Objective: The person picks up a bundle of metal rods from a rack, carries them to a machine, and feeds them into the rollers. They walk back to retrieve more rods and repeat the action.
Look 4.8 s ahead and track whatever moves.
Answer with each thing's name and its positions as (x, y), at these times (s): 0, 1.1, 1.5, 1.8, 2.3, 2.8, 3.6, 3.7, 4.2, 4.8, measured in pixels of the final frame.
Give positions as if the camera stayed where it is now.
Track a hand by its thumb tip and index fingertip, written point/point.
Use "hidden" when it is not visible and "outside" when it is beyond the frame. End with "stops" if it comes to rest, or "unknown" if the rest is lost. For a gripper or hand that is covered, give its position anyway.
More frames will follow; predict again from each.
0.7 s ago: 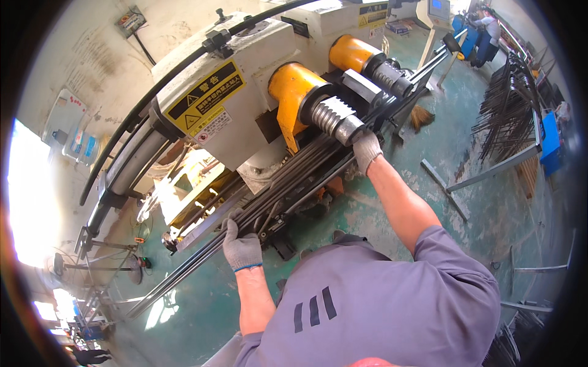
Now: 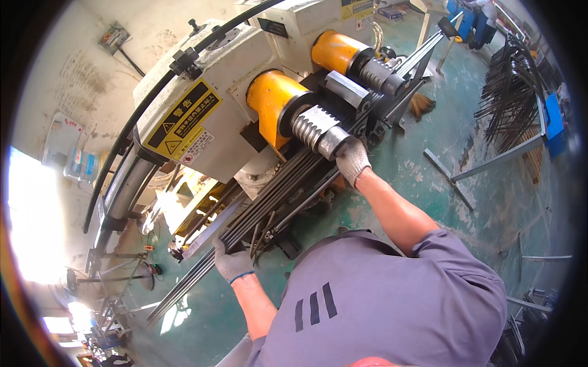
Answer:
bundle of long metal rods: (280, 186) (278, 187) (266, 191) (264, 201) (183, 283) (168, 299) (183, 278) (190, 267) (268, 189) (268, 189)
left hand: (212, 241)/(218, 232) (226, 224)/(234, 214) (204, 246)/(209, 239) (231, 223)/(237, 213) (165, 307)/(167, 296) (161, 307)/(163, 296) (159, 304)/(164, 297) (158, 307)/(163, 298) (237, 267)/(230, 261) (250, 251)/(255, 241)
right hand: (335, 147)/(336, 145) (359, 142)/(354, 149) (382, 165)/(378, 170) (354, 169)/(353, 173) (393, 204)/(394, 209) (384, 216)/(385, 218) (374, 228)/(379, 228) (369, 226)/(373, 226) (382, 197)/(386, 198) (378, 194)/(381, 197)

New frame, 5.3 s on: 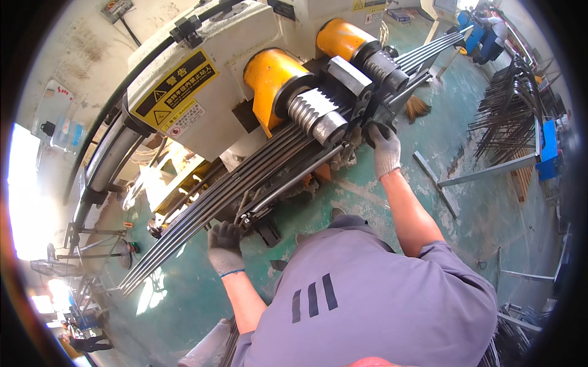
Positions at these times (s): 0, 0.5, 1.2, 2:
bundle of long metal rods: (266, 161) (270, 157) (258, 113) (285, 67)
left hand: (213, 231)/(220, 226) (158, 238)/(166, 217) (116, 55)/(117, 57) outside
right hand: (372, 127)/(369, 124) (370, 94)/(360, 94) (360, 83)/(354, 81) (354, 81)/(354, 75)

